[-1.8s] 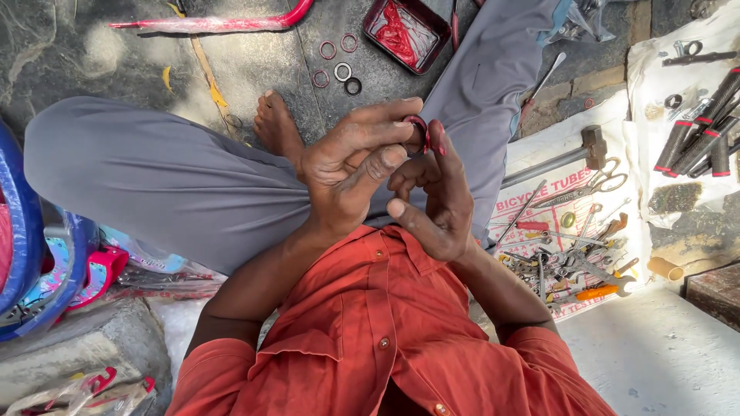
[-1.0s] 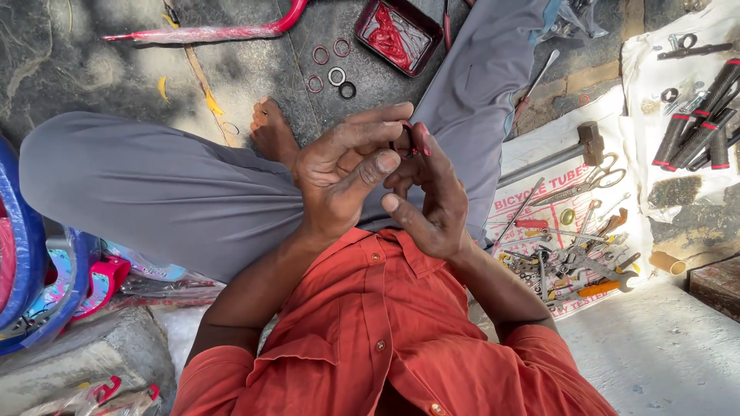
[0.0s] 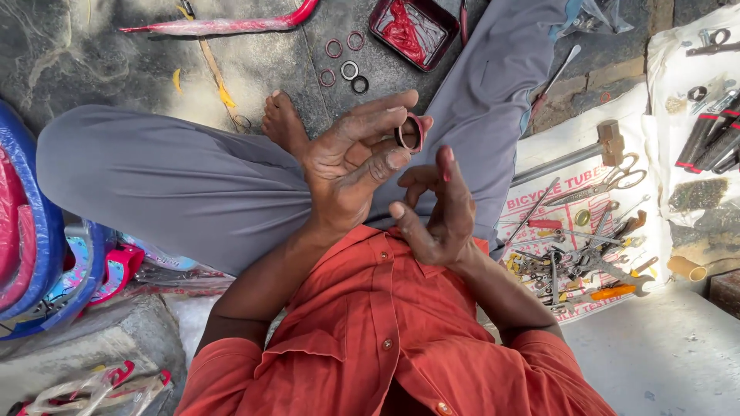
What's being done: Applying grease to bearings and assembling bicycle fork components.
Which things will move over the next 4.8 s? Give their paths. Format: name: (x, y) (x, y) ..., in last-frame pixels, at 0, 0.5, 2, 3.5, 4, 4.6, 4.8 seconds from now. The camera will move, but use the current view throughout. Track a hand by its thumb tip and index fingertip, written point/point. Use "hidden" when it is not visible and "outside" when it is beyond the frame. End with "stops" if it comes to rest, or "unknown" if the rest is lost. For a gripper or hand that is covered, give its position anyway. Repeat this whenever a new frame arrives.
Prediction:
thin ball bearing retainer ring: (409, 133) (390, 20) (382, 73) stops
black headset bearing cup: (360, 84) hidden (358, 65) (350, 92) (355, 102) (358, 109) (361, 114)
left hand: (397, 155)/(395, 114) (392, 25)/(376, 16) (356, 95)/(356, 71) (361, 118)/(355, 55) (357, 127)/(353, 74) (363, 138)/(355, 89) (354, 137)/(353, 91)
right hand: (389, 202)/(436, 147) (485, 8)/outside (418, 20)/(420, 20) (435, 214)/(430, 133) (467, 202)/(415, 118) (411, 179)/(390, 130) (417, 215)/(410, 155)

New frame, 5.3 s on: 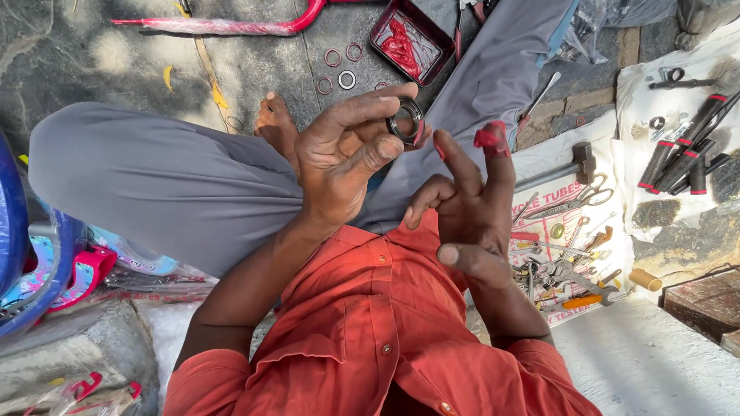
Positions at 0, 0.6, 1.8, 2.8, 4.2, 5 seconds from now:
black headset bearing cup: (405, 121) (416, 134) (419, 131) (417, 132) (422, 132) (429, 149)
left hand: (392, 145)/(389, 109) (400, 153)/(403, 114) (406, 151)/(411, 120) (407, 154)/(409, 109) (410, 151)/(414, 114) (420, 172)/(426, 134)
right hand: (435, 252)/(487, 135) (422, 201)/(502, 120) (460, 237)/(451, 139) (439, 247)/(481, 130) (468, 221)/(463, 149) (431, 194)/(445, 167)

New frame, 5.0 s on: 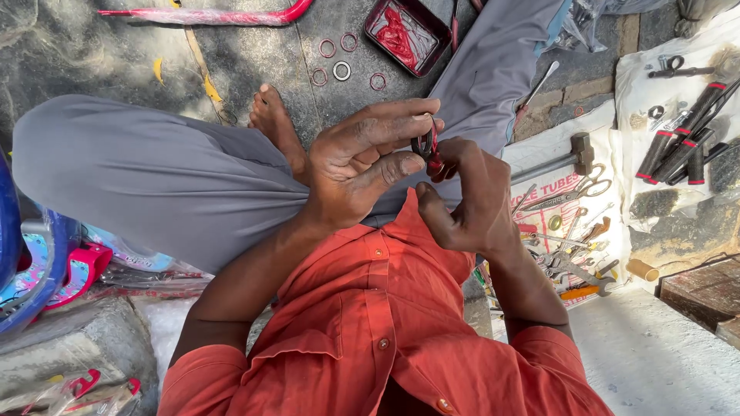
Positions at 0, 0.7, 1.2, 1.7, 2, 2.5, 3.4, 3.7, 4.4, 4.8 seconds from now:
black headset bearing cup: (424, 139) (412, 118) (410, 120) (422, 134) (421, 134) (418, 123) (358, 85) stops
shiny dark headset bearing cup: (341, 70) (341, 70) (341, 70) (341, 70) (341, 70) (341, 70) (341, 70) (335, 71) (421, 68) (424, 92)
left hand: (416, 162)/(421, 123) (406, 143)/(405, 104) (406, 148)/(407, 104) (414, 160)/(416, 123) (412, 159)/(414, 117) (410, 146)/(412, 109) (369, 103)/(363, 82) (342, 83)/(346, 70) (421, 88)/(420, 40) (414, 117)/(413, 75)
right hand: (428, 185)/(441, 157) (438, 227)/(492, 131) (435, 210)/(457, 148) (429, 213)/(447, 144) (438, 203)/(455, 174) (417, 208)/(461, 154) (449, 61)/(494, 27) (455, 68)/(494, 20) (481, 189)/(515, 69) (398, 190)/(474, 115)

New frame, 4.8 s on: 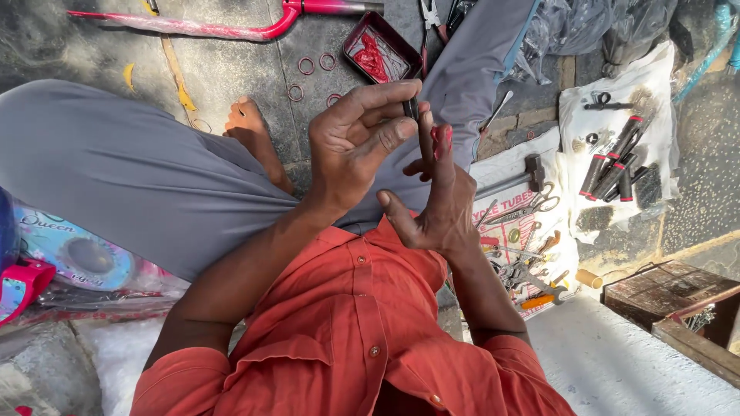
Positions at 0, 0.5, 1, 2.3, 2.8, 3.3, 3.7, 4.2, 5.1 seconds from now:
left hand: (407, 127)/(407, 91) (397, 136)/(403, 97) (402, 140)/(400, 104) (402, 138)/(401, 97) (399, 138)/(397, 96) (399, 135)/(401, 112) (401, 140)/(400, 97) (401, 137)/(402, 110) (397, 133)/(397, 95)
right hand: (386, 196)/(457, 128) (442, 231)/(440, 116) (408, 220)/(435, 131) (388, 202)/(431, 130) (394, 192)/(431, 139) (393, 203)/(427, 116) (393, 201)/(437, 126) (387, 184)/(433, 123) (386, 192)/(428, 130)

